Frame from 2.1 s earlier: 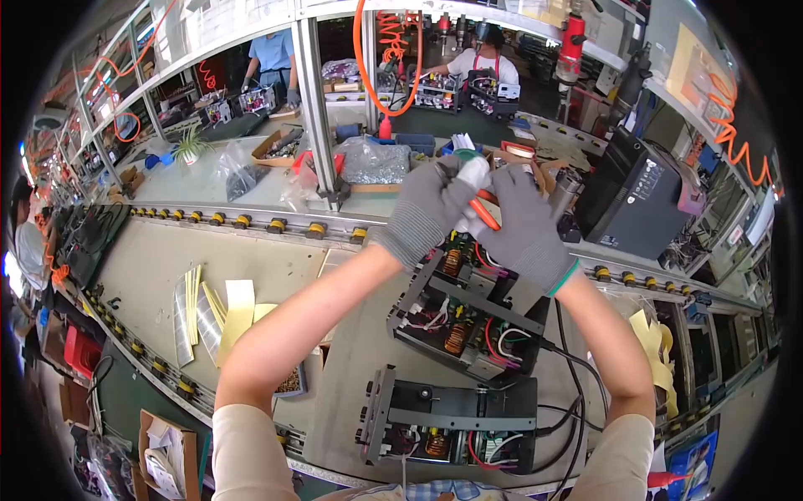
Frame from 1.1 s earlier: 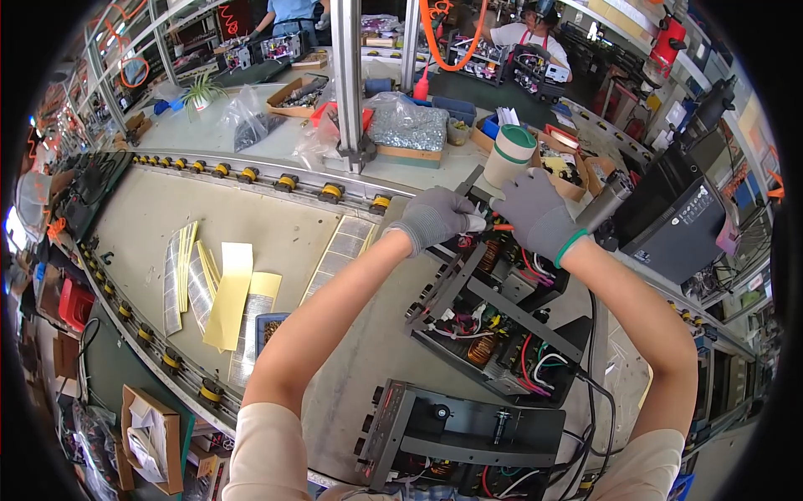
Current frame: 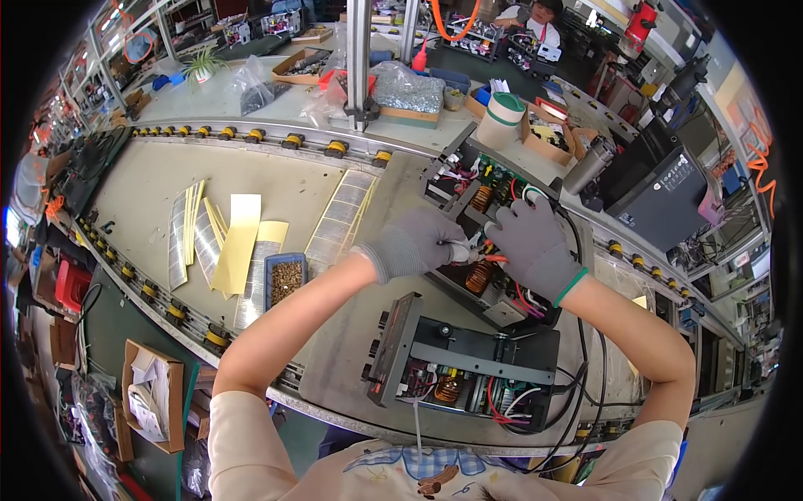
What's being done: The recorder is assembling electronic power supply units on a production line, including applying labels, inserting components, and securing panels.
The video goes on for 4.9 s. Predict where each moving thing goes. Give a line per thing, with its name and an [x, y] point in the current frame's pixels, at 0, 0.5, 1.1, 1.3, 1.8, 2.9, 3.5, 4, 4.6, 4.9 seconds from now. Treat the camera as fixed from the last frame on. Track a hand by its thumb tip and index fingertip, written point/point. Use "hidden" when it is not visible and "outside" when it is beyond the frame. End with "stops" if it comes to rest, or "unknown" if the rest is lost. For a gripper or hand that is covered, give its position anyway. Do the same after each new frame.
orange-handled cutting pliers: [492, 257] [479, 254] [481, 269] [491, 326] [451, 341] outside outside stops
white label backing strip: hidden hidden hidden hidden hidden [610, 335] [584, 320] [646, 316] [650, 320] [626, 276]
left hand: [459, 254]/[461, 246] [464, 252]/[460, 243] [445, 241]/[455, 240] [403, 435]/[423, 418] [401, 445]/[422, 433] [554, 310]/[561, 286] [534, 321]/[515, 295] [576, 305]/[584, 280] [593, 299]/[594, 275] [582, 293]/[586, 269]
right hand: [508, 257]/[501, 233] [496, 245]/[488, 231] [503, 274]/[492, 253] [475, 365]/[460, 352] [450, 377]/[429, 363] outside [586, 323]/[591, 311] [654, 303]/[651, 305] [649, 298]/[655, 298] [613, 322]/[622, 308]

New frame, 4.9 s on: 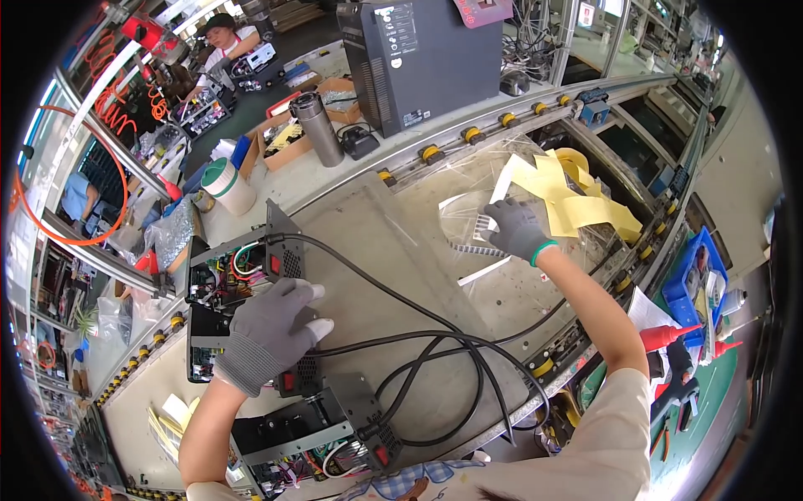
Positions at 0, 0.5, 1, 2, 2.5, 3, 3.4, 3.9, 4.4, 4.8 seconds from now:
partly used barcode label strip: [483, 228] [467, 214] [315, 227] [307, 225] [326, 219] [330, 325] [323, 329] [323, 330] [339, 321] [355, 366]
left hand: [327, 325]/[315, 293] [332, 309]/[323, 274] [314, 219]/[305, 196] [281, 216]/[283, 219] [268, 235]/[271, 236] [252, 298]/[255, 290] [268, 326]/[270, 320] [268, 324]/[269, 321] [282, 321]/[272, 315] [333, 365]/[325, 358]
right hand: [491, 230]/[488, 207] [469, 213]/[476, 210] [326, 214]/[329, 200] [289, 200]/[285, 208] [303, 211]/[304, 212] [305, 320]/[309, 317] [290, 319]/[296, 318] [286, 319]/[294, 319] [303, 306]/[323, 311] [339, 355]/[343, 358]

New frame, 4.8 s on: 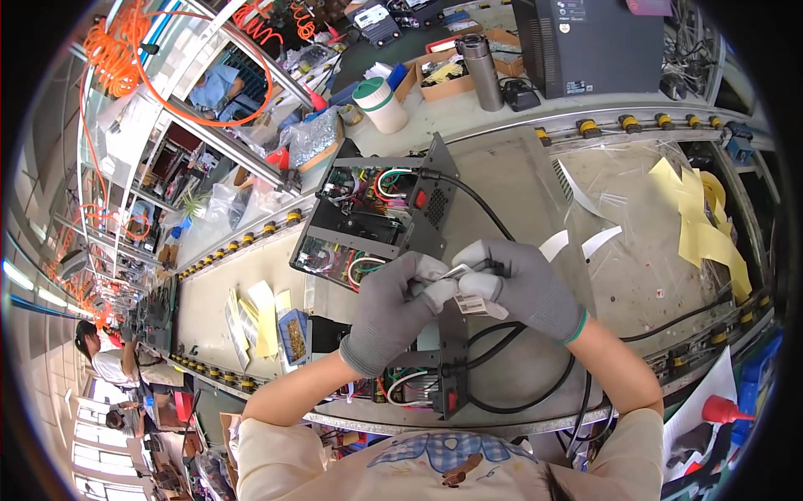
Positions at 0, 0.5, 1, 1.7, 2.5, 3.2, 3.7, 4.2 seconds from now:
partly used barcode label strip: [470, 298] [474, 316] [462, 334] [462, 333] [554, 261] [606, 264] stops
left hand: [451, 288]/[445, 279] [439, 320]/[434, 308] [424, 329]/[427, 323] [424, 325]/[424, 329] [399, 322]/[405, 314] [280, 343]/[289, 335] [286, 313]/[295, 300] [235, 466]/[221, 439]
right hand: [463, 279]/[464, 285] [468, 299]/[469, 295] [460, 323]/[460, 318] [463, 320]/[453, 320] [554, 237]/[550, 236] [638, 259]/[638, 257] unknown

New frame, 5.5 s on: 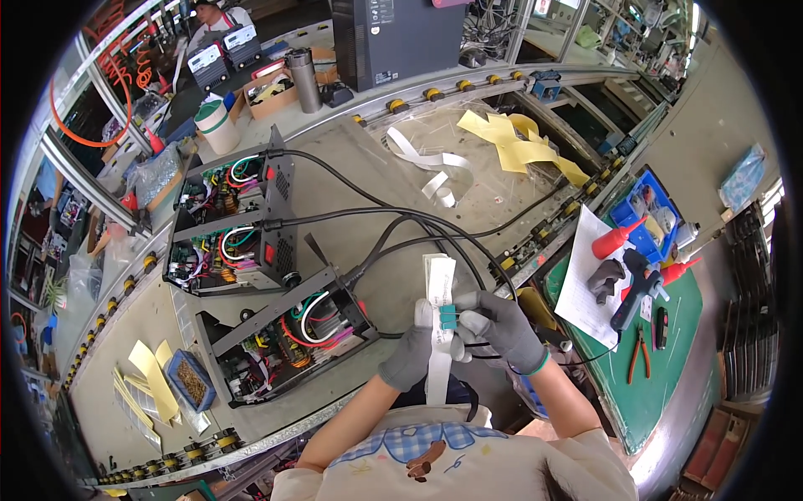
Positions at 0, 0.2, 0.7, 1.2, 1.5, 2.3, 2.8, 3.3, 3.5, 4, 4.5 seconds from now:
bundle of barcode label strips: [439, 319] [435, 322] [460, 322] [456, 299] [443, 297] [416, 285] [407, 277] stops
green binder clip: [448, 317] [452, 312] [527, 303] [581, 295] stops
long barcode label strip: hidden hidden hidden [491, 265] [568, 290] [451, 286] [448, 273] [492, 272] [481, 259] [474, 277] [483, 284]
black handheld barcode scanner: [661, 327] [661, 327] [661, 327] [661, 327] [661, 327] [661, 327] [661, 327] [661, 327] [661, 327] [675, 339] [484, 366]
left hand: [417, 305]/[458, 295] [417, 312]/[455, 310] [479, 336]/[480, 320] [462, 293]/[485, 302] [444, 277]/[458, 273] [394, 265]/[406, 258] [432, 332]/[413, 310] [470, 287]/[469, 276] [456, 280]/[456, 268] [455, 288]/[453, 278] [462, 303]/[459, 292]
right hand: [467, 316]/[456, 310] [467, 309]/[463, 305] [561, 287]/[575, 273] [512, 250]/[505, 241] [625, 227]/[614, 214] [495, 307]/[511, 295] [511, 285]/[513, 281] [557, 287]/[559, 271] [668, 330]/[671, 328] [687, 328]/[678, 333] [499, 341]/[471, 361]

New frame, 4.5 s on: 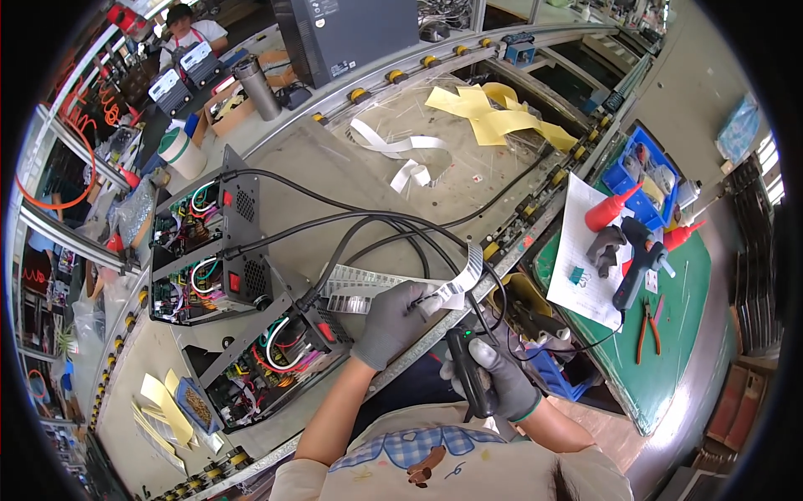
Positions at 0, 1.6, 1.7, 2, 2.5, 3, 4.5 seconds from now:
long barcode label strip: [460, 281] [457, 278] [458, 278] [459, 280] [458, 280] [455, 273] [449, 292]
black handheld barcode scanner: [468, 371] [473, 360] [469, 364] [463, 360] [464, 361] [490, 365] [479, 311]
right hand: [478, 347]/[451, 368] [486, 324]/[462, 326] [481, 328]/[457, 336] [465, 328]/[443, 346] [465, 328]/[444, 344] [511, 362]/[464, 357] [483, 301]/[469, 287]

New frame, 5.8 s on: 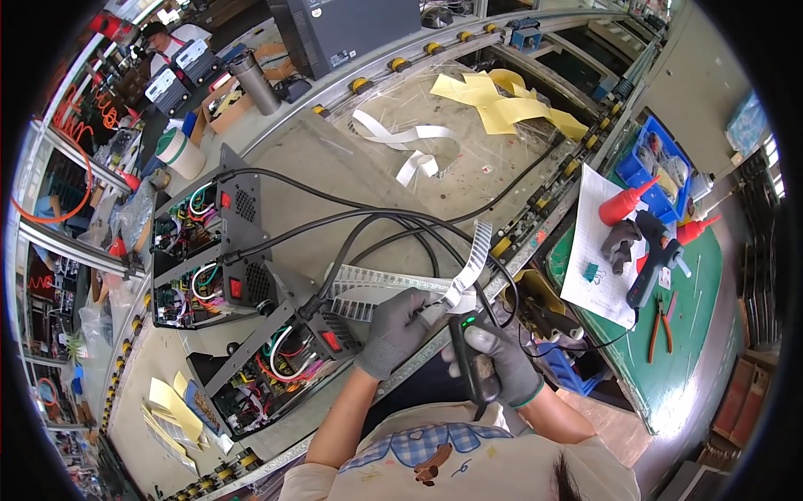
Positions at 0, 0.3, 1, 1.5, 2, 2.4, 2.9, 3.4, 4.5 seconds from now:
long barcode label strip: [467, 274] [461, 297] [471, 273] [471, 272] [472, 278] stops
black handheld barcode scanner: [472, 357] [483, 320] [467, 366] [468, 363] [480, 342] [488, 325] [499, 343] [473, 367] [485, 327]
left hand: [440, 312]/[440, 300] [443, 320]/[440, 305] [432, 316]/[431, 304] [425, 322]/[432, 304] [436, 323]/[431, 310] stops
right hand: [476, 332]/[455, 338] [493, 301]/[477, 294] [468, 338]/[447, 353] [467, 337]/[446, 352] [485, 325]/[462, 326] [495, 306]/[480, 300] [512, 316]/[484, 316] [476, 339]/[455, 350] [490, 307]/[475, 304]

